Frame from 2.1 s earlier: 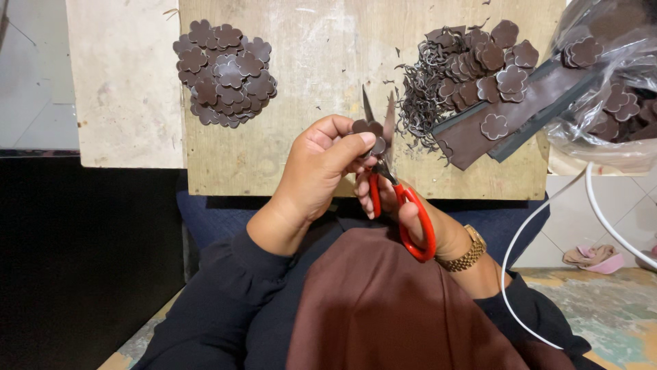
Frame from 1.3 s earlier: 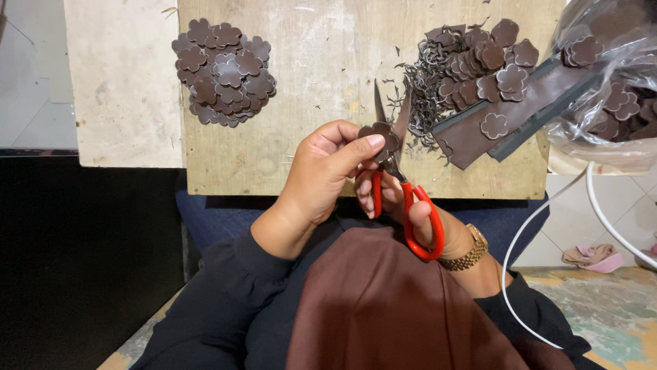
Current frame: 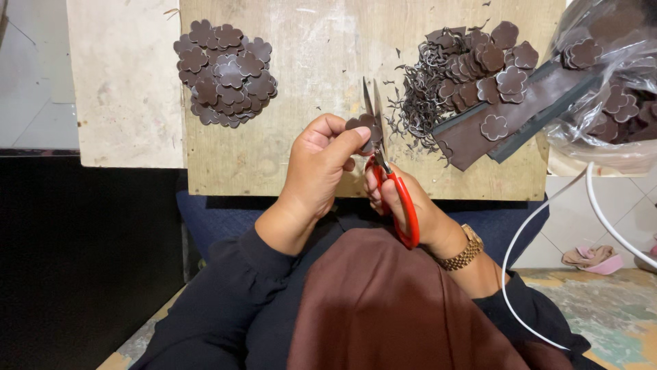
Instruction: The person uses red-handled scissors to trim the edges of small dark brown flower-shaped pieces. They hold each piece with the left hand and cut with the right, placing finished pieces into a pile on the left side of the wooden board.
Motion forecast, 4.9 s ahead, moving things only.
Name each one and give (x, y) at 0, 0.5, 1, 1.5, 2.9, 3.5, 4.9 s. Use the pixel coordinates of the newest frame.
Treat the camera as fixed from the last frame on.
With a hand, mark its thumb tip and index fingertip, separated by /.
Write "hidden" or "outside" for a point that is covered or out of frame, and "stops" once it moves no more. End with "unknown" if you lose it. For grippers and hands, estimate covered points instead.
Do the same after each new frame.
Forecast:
red-handled scissors: (381, 159) (377, 160) (424, 136) (438, 139) (515, 156) (503, 149) (457, 132)
dark brown flower-shaped piece: (364, 134) (355, 138) (287, 108) hidden hidden hidden hidden
dark brown flower-shaped piece: (495, 127) (495, 127) (495, 127) (495, 127) hidden (390, 122) (392, 91)
left hand: (362, 130)/(355, 135) (354, 132)/(346, 136) (303, 109)/(300, 98) (328, 143)/(269, 88) (494, 133)/(491, 118) (386, 73)/(423, 89) (382, 91)/(395, 97)
right hand: (386, 183)/(370, 189) (379, 180)/(372, 195) (416, 153)/(406, 164) (425, 154)/(415, 163) (497, 152)/(477, 159) (472, 148)/(466, 156) (424, 160)/(439, 143)

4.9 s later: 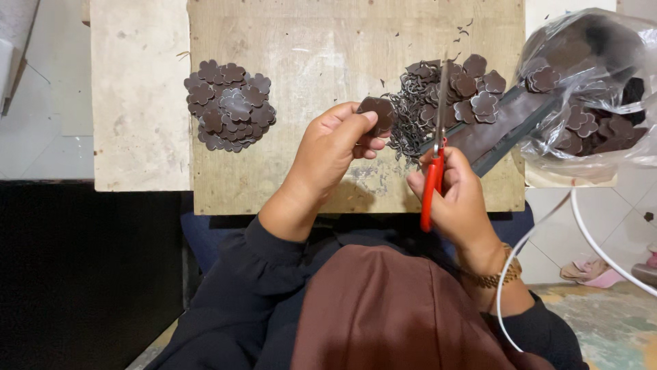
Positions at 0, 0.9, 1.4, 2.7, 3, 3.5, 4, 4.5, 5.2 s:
red-handled scissors: (438, 150) (400, 177) (403, 170) (402, 170) (400, 170) (395, 172) (395, 175) (395, 174) (401, 180)
dark brown flower-shaped piece: (377, 115) (383, 112) (391, 110) (389, 111) (385, 113) (380, 120) (381, 126) (379, 127) (385, 134)
left hand: (369, 116)/(381, 121) (376, 122)/(376, 114) (386, 123)/(379, 115) (385, 122)/(379, 113) (380, 123)/(373, 114) (373, 128)/(366, 116) (377, 136)/(371, 125) (377, 132)/(372, 126) (383, 139)/(379, 134)
right hand: (411, 176)/(424, 161) (403, 215)/(374, 189) (410, 204)/(378, 176) (411, 193)/(380, 191) (408, 197)/(383, 196) (401, 196)/(386, 206) (406, 205)/(378, 197) (404, 205)/(381, 201) (416, 210)/(377, 197)

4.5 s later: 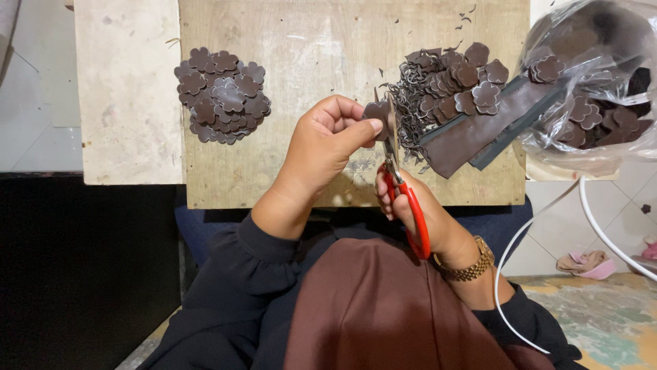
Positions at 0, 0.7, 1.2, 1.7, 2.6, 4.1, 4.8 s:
dark brown flower-shaped piece: (378, 119) (384, 126) (383, 125) (386, 136) (386, 138) (392, 134) (387, 137)
left hand: (375, 124)/(370, 118) (381, 132)/(377, 126) (380, 130)/(377, 125) (384, 140)/(383, 136) (384, 139)/(380, 132) (389, 133)/(382, 137) (381, 130)/(384, 123)
right hand: (402, 199)/(379, 195) (415, 205)/(374, 191) (414, 198)/(383, 195) (414, 209)/(371, 171) (418, 210)/(371, 175) (408, 185)/(383, 190) (405, 193)/(377, 190)

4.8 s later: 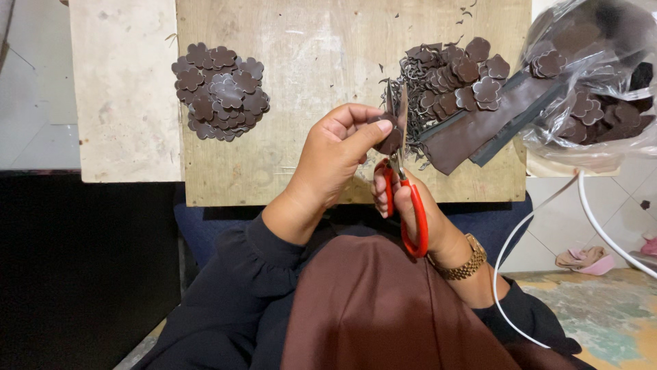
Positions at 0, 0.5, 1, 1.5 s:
right hand: (406, 190)/(377, 187) (404, 191)/(372, 175) (401, 187)/(379, 190) (398, 188)/(383, 197)

